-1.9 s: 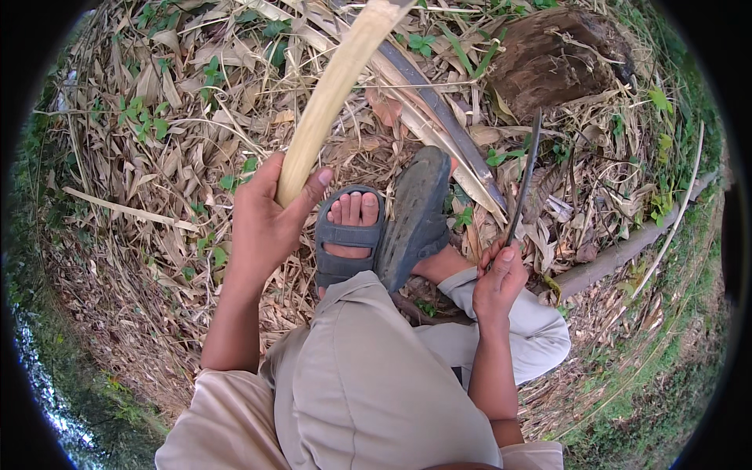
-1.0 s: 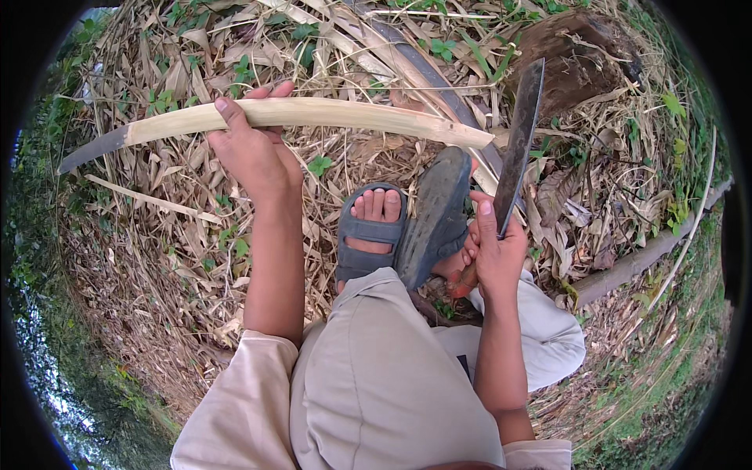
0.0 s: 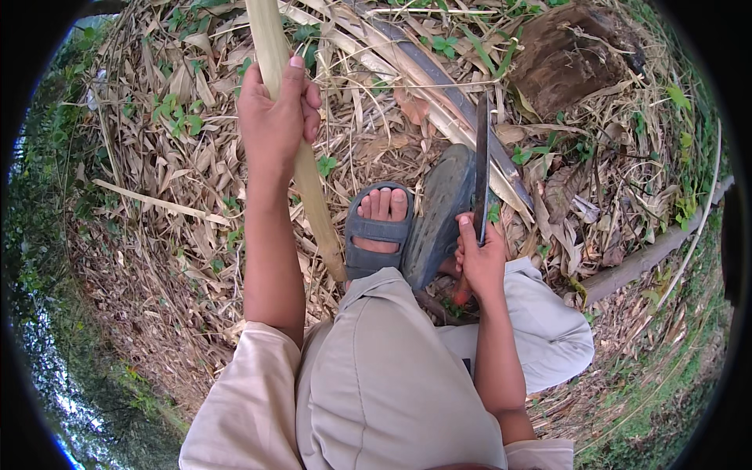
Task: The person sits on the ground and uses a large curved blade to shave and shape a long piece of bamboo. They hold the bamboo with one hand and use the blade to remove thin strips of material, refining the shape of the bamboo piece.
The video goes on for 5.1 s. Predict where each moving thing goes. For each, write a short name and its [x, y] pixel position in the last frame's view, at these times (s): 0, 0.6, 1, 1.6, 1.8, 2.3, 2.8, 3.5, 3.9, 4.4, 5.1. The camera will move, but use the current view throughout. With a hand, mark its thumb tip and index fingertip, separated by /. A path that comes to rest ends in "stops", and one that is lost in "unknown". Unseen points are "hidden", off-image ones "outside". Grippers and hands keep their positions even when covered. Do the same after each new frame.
long partly shaved bamboo strip: [274, 59] [340, 105] [344, 83] [500, 15] outside outside outside [426, 8] [447, 13] [480, 55] [464, 129]
machete with orange handle: [482, 194] [491, 195] [482, 190] [550, 153] [552, 150] [558, 163] [552, 159] [540, 150] [541, 156] [543, 171] [426, 199]
left hand: [301, 58]/[296, 62] [338, 114]/[360, 126] [331, 119]/[344, 139] [402, 118]/[384, 101] [360, 93]/[356, 79] [346, 83]/[354, 84] [357, 92]/[369, 92] [340, 74]/[362, 99] [367, 88]/[375, 93] [416, 135]/[407, 160] [395, 202]/[388, 238]
right hand: [462, 219]/[457, 223] [473, 207]/[471, 224] [464, 208]/[463, 222] [528, 190]/[532, 186] [519, 191]/[518, 193] [527, 194]/[520, 207] [521, 188]/[517, 199] [511, 184]/[502, 196] [513, 188]/[502, 200] [536, 216]/[543, 187] [452, 236]/[476, 208]

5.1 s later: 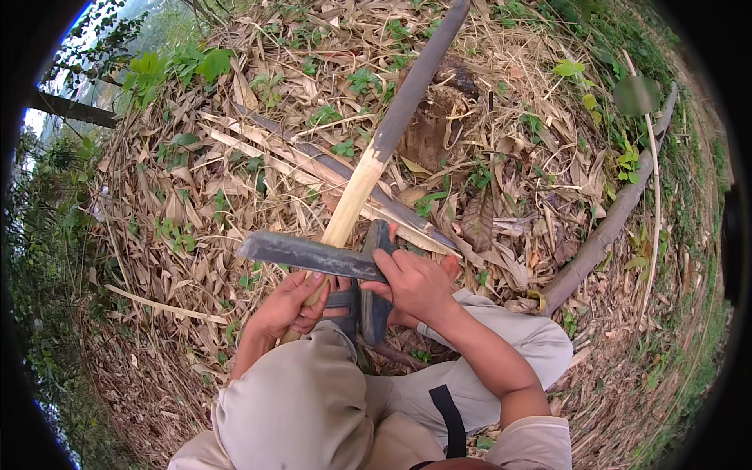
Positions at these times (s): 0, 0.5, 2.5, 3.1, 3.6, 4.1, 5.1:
long partly shaved bamboo strip: [350, 207] [361, 236] [169, 242] [286, 186] [287, 233] [301, 268] [312, 272]
machete with orange handle: [341, 263] [376, 220] [488, 142] [305, 171] [274, 268] [291, 288] [309, 299]
left hand: [316, 269]/[320, 296] [324, 295]/[319, 320] [167, 254]/[186, 279] [272, 213]/[279, 229] [272, 276]/[285, 290] [294, 291]/[306, 300] [309, 298]/[322, 311]
right hand: [368, 284]/[383, 260] [398, 251]/[419, 237] [497, 252]/[503, 251] [320, 205]/[362, 192] [288, 272]/[307, 251] [312, 296]/[330, 273] [325, 309]/[344, 287]

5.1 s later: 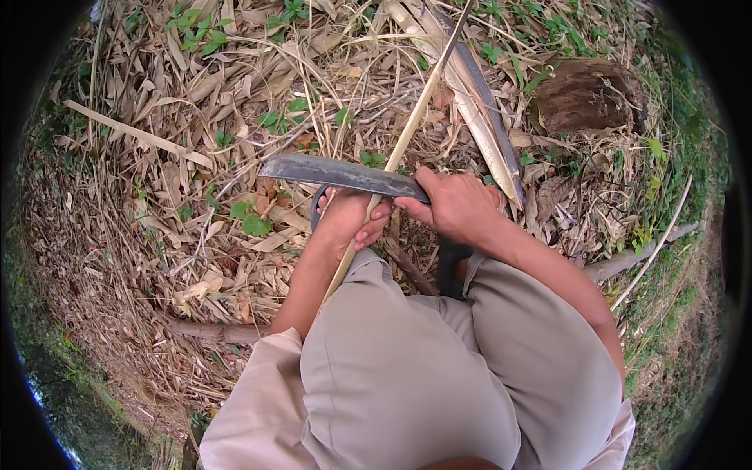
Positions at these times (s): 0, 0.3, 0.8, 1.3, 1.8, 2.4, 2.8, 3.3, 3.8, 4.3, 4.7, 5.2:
long partly shaved bamboo strip: [398, 150] [397, 145] [396, 148] [397, 144] [395, 138] [399, 135] [400, 135] [397, 131] [395, 130] [394, 129] [395, 126] [397, 122]
machete with orange handle: [376, 181] [378, 177] [376, 187] [405, 129] [399, 123] [428, 95] [433, 90] [452, 73] [406, 109] [388, 153] [400, 122] [449, 66]
left hand: [377, 179]/[386, 203] [372, 178]/[382, 200] [372, 174]/[384, 190] [371, 177]/[382, 193] [368, 177]/[379, 192] stops
right hand: [399, 204]/[428, 188] [405, 195]/[435, 180] [401, 205]/[436, 188] [424, 160]/[454, 157] [424, 152]/[452, 149] [442, 124]/[464, 132] [445, 117]/[468, 123] [460, 102]/[476, 116] [423, 148]/[448, 148] [416, 164]/[442, 160] [422, 150]/[444, 149] [461, 90]/[474, 114]

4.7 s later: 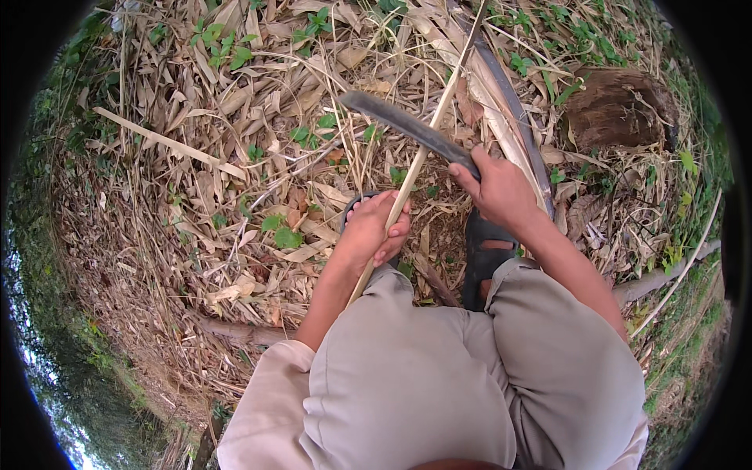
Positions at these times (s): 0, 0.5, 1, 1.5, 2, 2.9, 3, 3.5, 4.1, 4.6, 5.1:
long partly shaved bamboo strip: [425, 146] [427, 142] [367, 74] hidden [199, 32] [434, 171] [445, 170] [459, 183] [449, 185] [440, 176] [439, 180]
machete with orange handle: [431, 140] [480, 80] [391, 129] hidden [228, 100] [440, 208] [445, 219] [490, 281] [459, 229] [458, 230] [454, 210]
left hand: [396, 195]/[406, 211] [395, 194]/[406, 211] [323, 141]/[341, 158] unknown
right hand: [453, 169]/[476, 167] [492, 105]/[507, 130] [429, 174]/[455, 150] unknown

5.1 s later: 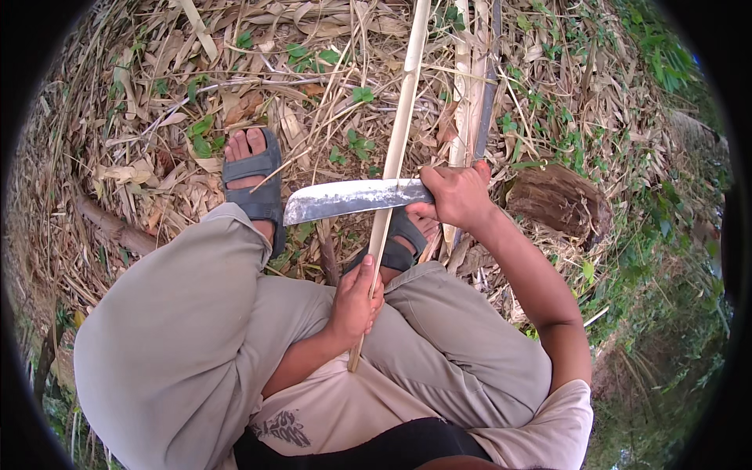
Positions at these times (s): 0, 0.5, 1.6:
machete with orange handle: [388, 194] [377, 181] [420, 124]
right hand: [404, 211]/[435, 187] [400, 202]/[432, 188] [431, 156]/[457, 162]

